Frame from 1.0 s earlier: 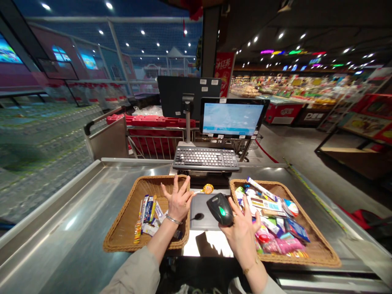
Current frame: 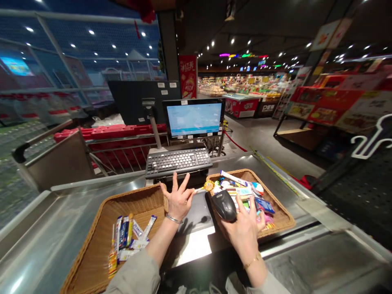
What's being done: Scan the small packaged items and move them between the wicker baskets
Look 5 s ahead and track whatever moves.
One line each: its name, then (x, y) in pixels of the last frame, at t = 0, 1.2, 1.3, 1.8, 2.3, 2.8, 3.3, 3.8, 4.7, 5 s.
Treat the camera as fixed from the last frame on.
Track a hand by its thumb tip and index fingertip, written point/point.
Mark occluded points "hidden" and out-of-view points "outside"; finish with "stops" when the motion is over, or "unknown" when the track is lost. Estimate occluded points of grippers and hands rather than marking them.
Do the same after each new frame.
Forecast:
black handheld barcode scanner: (224, 206) (273, 208) (273, 208) (249, 200) (221, 196) (196, 202) (192, 206) (196, 207) (199, 205) (199, 205)
orange round lollipop: (208, 185) (244, 183) (245, 184) hidden hidden hidden hidden hidden hidden hidden
yellow candy tube: (130, 229) (130, 229) (130, 229) (130, 229) (130, 229) hidden hidden hidden (141, 212) (147, 226)
left hand: (194, 190)/(194, 193) (236, 186)/(235, 188) (237, 185)/(236, 181) (223, 194)/(217, 179) (186, 211)/(179, 196) (144, 224)/(135, 209) (129, 244)/(132, 218) (135, 226)/(137, 216) (142, 215)/(140, 215) (147, 218)/(142, 222)
right hand: (225, 213)/(227, 209) (274, 214)/(275, 214) (273, 214)/(274, 213) (250, 205)/(253, 204) (220, 201)/(224, 198) (197, 208)/(200, 207) (192, 214)/(196, 216) (197, 214)/(202, 214) (201, 211)/(204, 212) (199, 212)/(204, 213)

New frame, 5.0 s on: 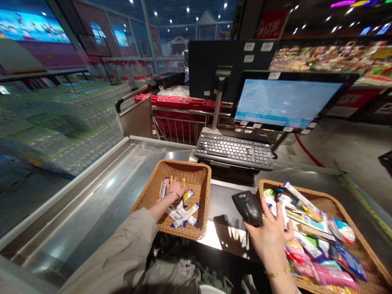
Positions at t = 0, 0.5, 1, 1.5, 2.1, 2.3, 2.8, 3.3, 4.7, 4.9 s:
black handheld barcode scanner: (248, 207) (251, 212) (252, 214) (249, 213) (247, 210) (246, 210) (242, 208) (238, 208) (248, 211) (254, 213)
yellow candy tube: (185, 194) (183, 199) (181, 198) (188, 190) (197, 184) (198, 183) (208, 180) (213, 181) (219, 181) (223, 182)
left hand: (187, 188)/(181, 188) (179, 197)/(186, 191) (179, 197)/(183, 194) (185, 191)/(184, 188) (193, 185)/(192, 184) (194, 185)/(193, 183) (204, 185)/(203, 181) (211, 187)/(208, 181) (214, 186)/(214, 182) (217, 186)/(218, 183)
right hand: (248, 216)/(251, 218) (251, 221)/(253, 220) (253, 224)/(255, 226) (249, 223)/(251, 223) (249, 221)/(250, 223) (249, 222)/(249, 223) (248, 222)/(245, 216) (244, 223)/(242, 220) (253, 225)/(251, 220) (260, 227)/(257, 218)

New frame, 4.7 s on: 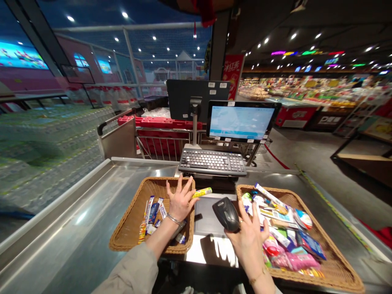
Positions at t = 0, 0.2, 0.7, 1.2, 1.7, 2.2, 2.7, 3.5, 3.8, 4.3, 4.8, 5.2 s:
black handheld barcode scanner: (227, 214) (232, 214) (252, 223) (277, 235) (301, 244) (306, 241) (296, 234) (246, 215) (225, 213) (212, 213) (211, 214) (215, 215)
yellow candy tube: (203, 192) (207, 192) (226, 194) (250, 199) (262, 199) (264, 200) stops
left hand: (197, 196)/(196, 193) (199, 195)/(200, 192) (219, 194)/(221, 192) (249, 201)/(248, 197) (263, 201)/(260, 199) (266, 199)/(266, 199) (269, 199)/(270, 187) (226, 200)/(224, 182) (194, 198)/(193, 185) (162, 203)/(164, 191) (160, 213)/(165, 200) (166, 208)/(171, 204)
right hand: (232, 226)/(230, 222) (237, 227)/(235, 219) (255, 233)/(256, 228) (277, 243)/(281, 243) (300, 253)/(304, 253) (307, 249)/(308, 252) (299, 243)/(301, 241) (248, 224)/(248, 217) (229, 223)/(228, 220) (214, 221)/(215, 220) (212, 222)/(215, 223) (216, 222)/(219, 225)

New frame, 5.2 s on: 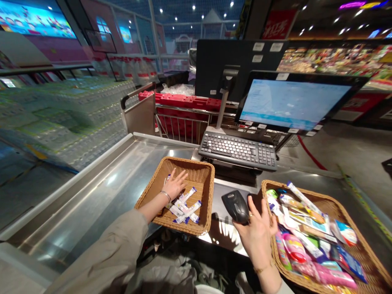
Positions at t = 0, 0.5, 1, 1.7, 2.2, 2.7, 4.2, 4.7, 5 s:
black handheld barcode scanner: (236, 207) (243, 209) (248, 210) (245, 209) (248, 214) (250, 213) (239, 202) stops
white candy stick pack with blue ends: (189, 194) (192, 191) (192, 189) (193, 187) (193, 193) (193, 191) (208, 176) (215, 177) (218, 177)
left hand: (182, 188)/(187, 185) (188, 193)/(193, 194) (191, 193)/(191, 195) (181, 179)/(185, 178) (186, 196)/(187, 191) (186, 191)/(186, 190) (199, 179)/(200, 175) (206, 181)/(206, 176) (208, 181)/(210, 175)
right hand: (237, 214)/(239, 217) (244, 218)/(245, 218) (249, 219)/(251, 219) (246, 219)/(248, 218) (248, 224)/(251, 224) (250, 222)/(252, 224) (243, 215)/(242, 210) stops

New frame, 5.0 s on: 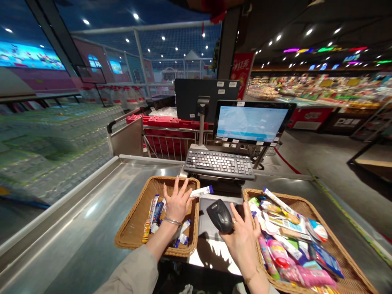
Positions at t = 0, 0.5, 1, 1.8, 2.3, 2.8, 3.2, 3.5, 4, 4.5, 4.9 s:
black handheld barcode scanner: (220, 216) (219, 216) (220, 216) (251, 224) (283, 237) (313, 251) (338, 265) (364, 283) (358, 279) (313, 247) (281, 229)
white candy stick pack with blue ends: (202, 191) (202, 191) (204, 192) (234, 196) (258, 206) (289, 222) (304, 234) (316, 242) (289, 242) stops
left hand: (193, 196)/(194, 191) (194, 196)/(195, 190) (196, 196)/(196, 191) (221, 199)/(222, 193) (244, 207)/(245, 201) (269, 221)/(268, 216) (282, 231)/(280, 226) (294, 241)/(291, 234) (286, 234)/(289, 221) (268, 230)/(265, 208) (240, 224)/(234, 201)
right hand: (227, 229)/(224, 224) (224, 228)/(222, 226) (228, 229)/(223, 221) (254, 237)/(253, 229) (281, 244)/(285, 242) (309, 256)/(312, 258) (336, 273)/(338, 271) (365, 291)/(364, 287) (355, 284)/(356, 283) (309, 252)/(311, 250) (278, 234)/(288, 226)

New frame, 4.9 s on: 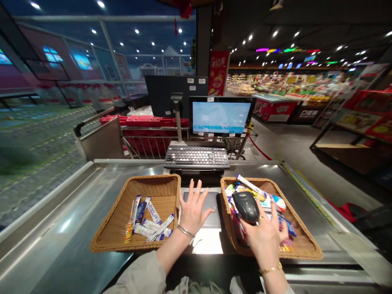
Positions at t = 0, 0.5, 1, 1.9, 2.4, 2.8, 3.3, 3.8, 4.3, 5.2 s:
black handheld barcode scanner: (246, 207) (216, 203) (203, 204) (205, 208) (206, 208) (207, 208) (211, 210) (213, 210) (211, 208) (202, 204)
white candy stick pack with blue ends: (161, 228) (161, 228) (161, 228) (156, 234) (161, 228) (165, 212) (165, 210) (165, 211) (165, 207) (164, 187)
left hand: (214, 209)/(208, 189) (174, 206)/(170, 190) (151, 210)/(153, 196) (160, 230)/(166, 234) (162, 220)/(163, 224) (162, 211)/(165, 208) (159, 216)/(162, 208) (160, 215)/(160, 210) (159, 210)/(158, 207) (158, 194)/(156, 193)
right hand: (242, 211)/(252, 203) (216, 208)/(220, 197) (202, 212)/(205, 206) (203, 215)/(208, 213) (204, 214)/(210, 208) (205, 214)/(210, 209) (209, 217)/(214, 212) (210, 217)/(215, 213) (210, 215)/(215, 208) (203, 212)/(205, 213)

